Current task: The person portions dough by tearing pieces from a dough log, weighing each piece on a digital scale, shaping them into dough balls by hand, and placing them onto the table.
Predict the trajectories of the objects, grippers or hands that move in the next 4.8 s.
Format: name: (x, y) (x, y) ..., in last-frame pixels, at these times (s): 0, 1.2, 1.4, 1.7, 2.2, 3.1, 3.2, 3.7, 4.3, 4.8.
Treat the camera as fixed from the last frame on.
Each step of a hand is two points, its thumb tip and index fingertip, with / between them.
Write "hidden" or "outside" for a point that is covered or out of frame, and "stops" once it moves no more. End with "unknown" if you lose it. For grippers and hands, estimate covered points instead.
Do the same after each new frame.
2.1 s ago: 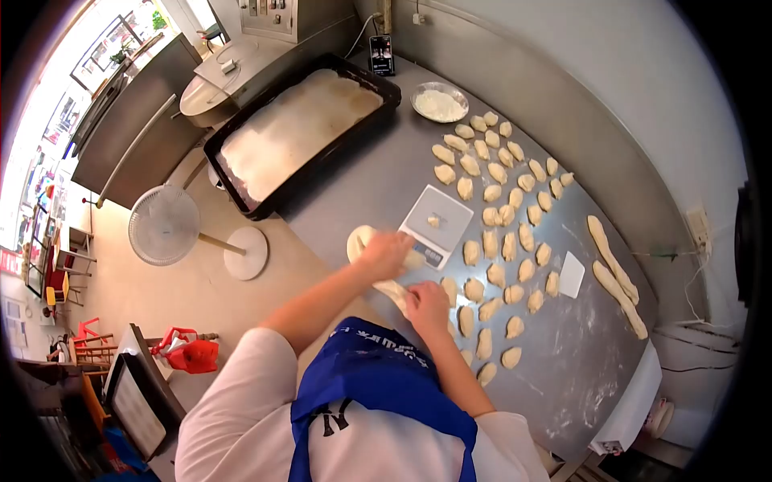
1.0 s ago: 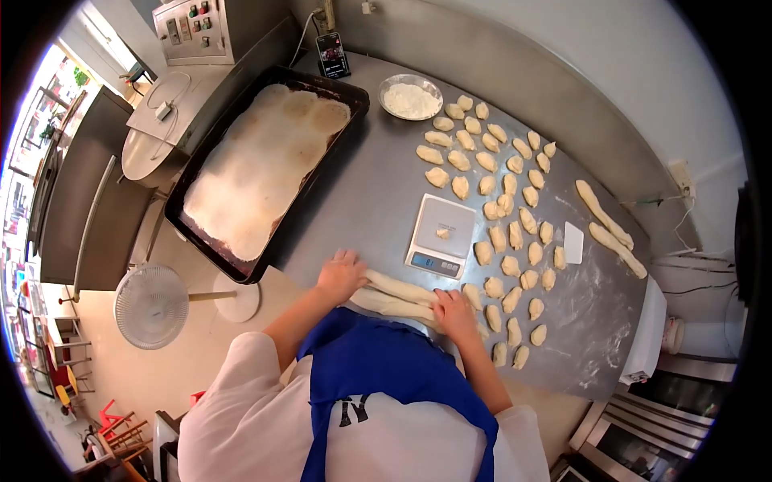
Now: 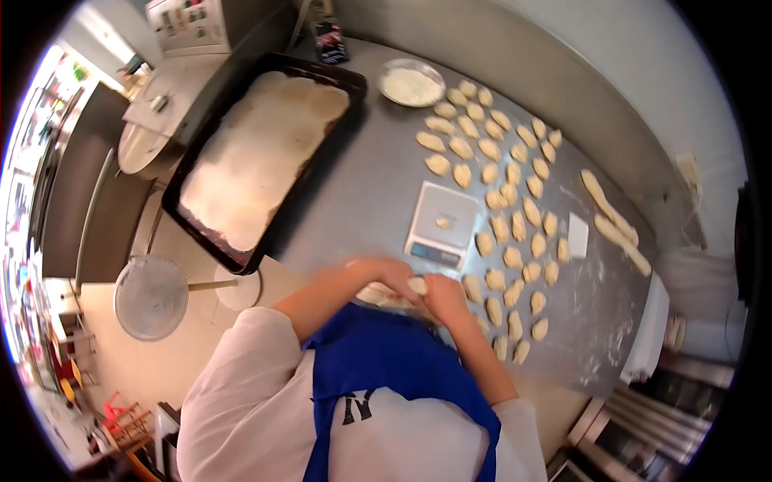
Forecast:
long dough log: (378, 289) (378, 291) (382, 297) (380, 286) (389, 283) (381, 282) (383, 285) (382, 289) (395, 289) (395, 289)
left hand: (412, 305)/(400, 298) (389, 283)/(385, 264) (405, 281)/(398, 266) (400, 292)/(410, 273) (413, 287)/(409, 273) (410, 285)/(412, 264) (406, 286)/(408, 265) (408, 298)/(409, 283) (411, 217)/(411, 207) (454, 222)/(464, 213)
right hand: (419, 293)/(428, 285) (420, 245)/(422, 220) (400, 275)/(398, 258) (414, 292)/(420, 287) (431, 276)/(432, 271) (433, 198)/(440, 197) (439, 193)/(443, 187) (413, 295)/(422, 282) (445, 227)/(448, 222) (485, 258)/(486, 257)

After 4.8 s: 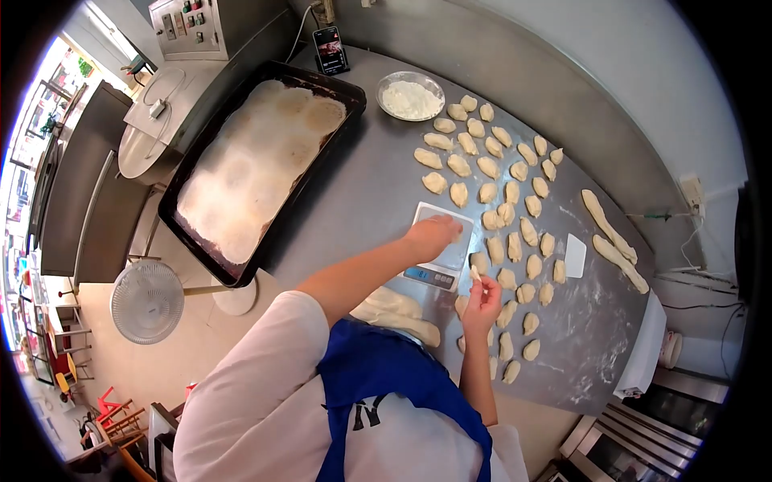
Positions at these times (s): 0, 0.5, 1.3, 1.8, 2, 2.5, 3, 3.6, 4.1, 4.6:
small dough piece: (439, 231) (407, 271) (412, 302) (439, 310) (471, 329) (506, 360) (531, 381) stops
small dough piece: hidden hidden hidden hidden hidden hidden hidden hidden (409, 306) (444, 236)
left hand: (447, 244)/(458, 235) (403, 254)/(420, 258) (420, 300)/(429, 301) (440, 321)/(447, 301) (446, 344)/(456, 315) (401, 313)/(402, 290) (402, 307)/(399, 286) (411, 313)/(405, 308) (402, 308)/(396, 296) (389, 304)/(392, 278)
right hand: (477, 283)/(479, 281) (430, 278)/(441, 262) (429, 302)/(440, 282) (448, 315)/(441, 305) (477, 330)/(471, 324) (539, 365)/(549, 367) (409, 314)/(414, 297) (418, 305)/(420, 296) (414, 308)/(417, 308) (417, 262)/(426, 232)

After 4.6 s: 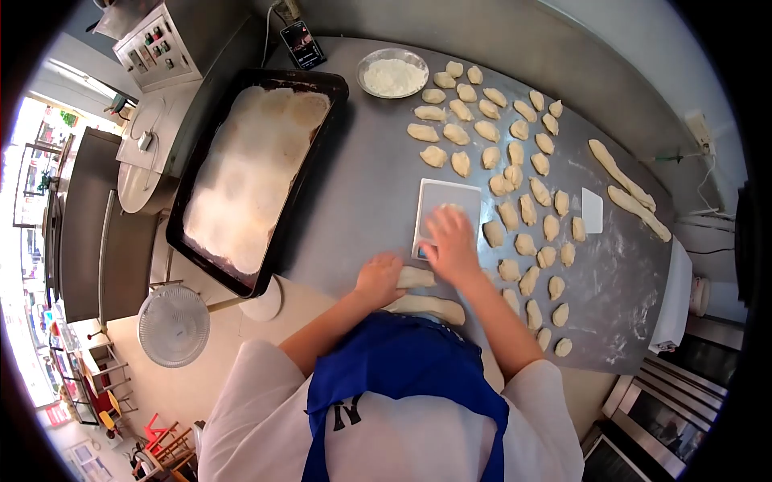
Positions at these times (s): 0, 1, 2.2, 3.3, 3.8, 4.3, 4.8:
small dough piece: (450, 211) (451, 211) (451, 211) (456, 222) (578, 357) (572, 358) (572, 358)
left hand: (406, 288)/(406, 262) (419, 302)/(418, 285) (449, 283)/(456, 251) (430, 293)/(431, 268) (421, 292)/(420, 271) (438, 305)/(438, 284) (434, 296)/(423, 290)
right hand: (427, 242)/(430, 209) (469, 219)/(469, 216) (466, 265)/(468, 259) (458, 231)/(458, 212) (574, 354)/(582, 356) (428, 297)/(433, 271) (440, 285)/(443, 282)

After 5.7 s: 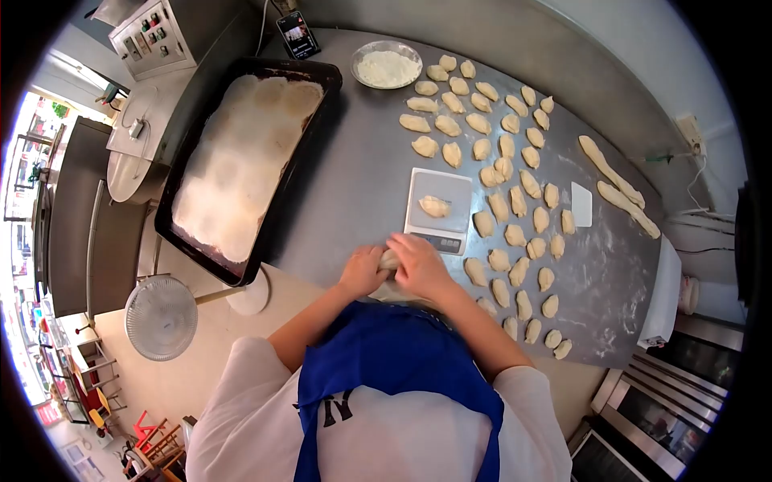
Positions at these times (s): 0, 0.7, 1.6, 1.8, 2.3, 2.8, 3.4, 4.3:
long dough log: (386, 280) (394, 293) (408, 290) (412, 287) (398, 286) stops
small dough piece: (434, 207) (434, 207) (434, 207) (434, 207) (434, 207) (434, 207) (432, 205) (371, 219)
left hand: (388, 268)/(383, 251) (418, 296)/(423, 279) (418, 283)/(422, 268) (413, 276)/(417, 257) (422, 280)/(417, 274) (421, 281)/(414, 276) (408, 284)/(408, 251) (422, 266)/(420, 264)
right hand: (395, 265)/(394, 239) (421, 285)/(423, 278) (450, 226)/(445, 229) (447, 212)/(450, 207) (416, 275)/(416, 260) (429, 277)/(431, 274) (431, 204)/(442, 177) (411, 286)/(415, 256)

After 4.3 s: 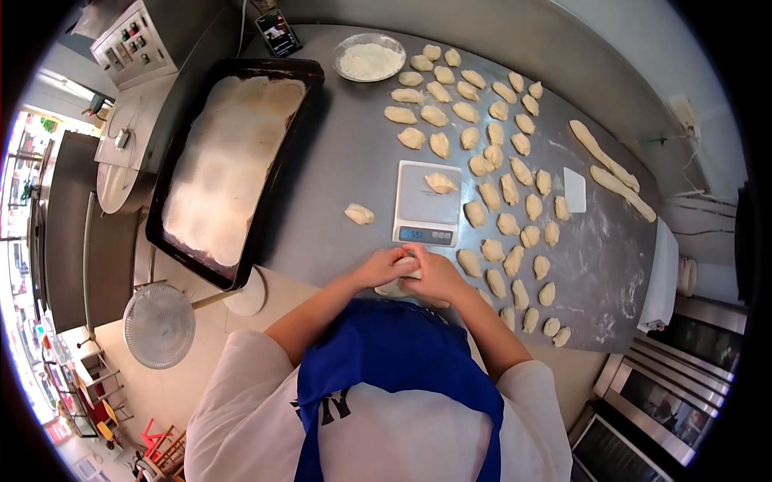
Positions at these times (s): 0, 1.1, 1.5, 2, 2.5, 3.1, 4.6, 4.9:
long dough log: (396, 282) (385, 285) (396, 278) (389, 276) (390, 267) (376, 266) (370, 262) (371, 262)
small dough piece: (440, 183) (440, 183) (438, 181) (567, 299) (579, 334) stops
oblong dough piece: hidden (385, 288) (418, 199) (428, 198) stops
left hand: (413, 261)/(412, 258) (400, 274)/(390, 271) (386, 275)/(376, 255) (378, 235)/(399, 247) (402, 275)/(406, 257) (381, 268)/(383, 252) (420, 284)/(412, 266) (420, 275)/(409, 261)
right hand: (403, 281)/(405, 251) (387, 294)/(389, 282) (436, 184)/(439, 171) (574, 303)/(575, 299) (517, 283)/(523, 271) (417, 290)/(426, 282) (477, 250)/(473, 245) (454, 251)/(442, 250)

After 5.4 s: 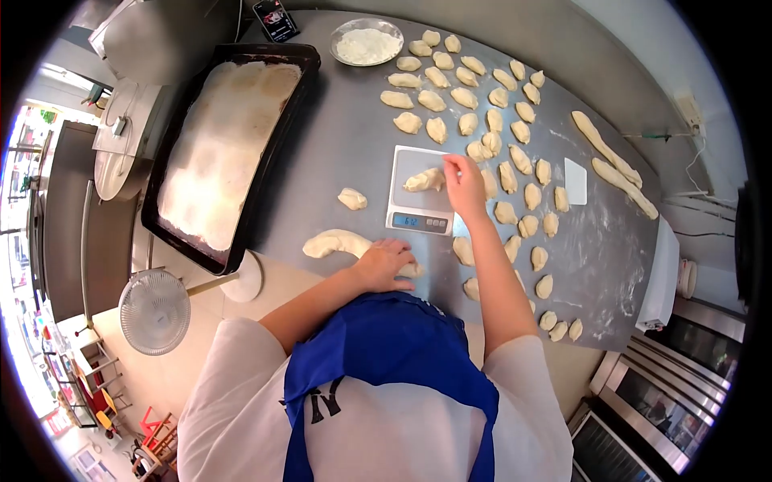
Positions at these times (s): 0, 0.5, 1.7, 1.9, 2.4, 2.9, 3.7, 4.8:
long dough log: (362, 247) (354, 243) (360, 247) (359, 247) (363, 248) (371, 250) (331, 260) (337, 258)
oblong dough piece: (425, 181) (421, 218) (430, 178) (430, 178) (425, 183) (571, 290) hidden hidden
left hand: (410, 287)/(410, 263) (426, 235)/(428, 202) (415, 262)/(408, 247) (414, 258)/(406, 242) (393, 271)/(395, 246) (390, 272)/(398, 249) (399, 271)/(391, 254) (386, 274)/(382, 247)
right hand: (444, 169)/(446, 160) (417, 227)/(421, 222) (458, 237)/(448, 241) (432, 232)/(423, 232) (426, 188)/(422, 176) (566, 290)/(578, 288) (388, 263)/(378, 241) (394, 209)/(403, 176)

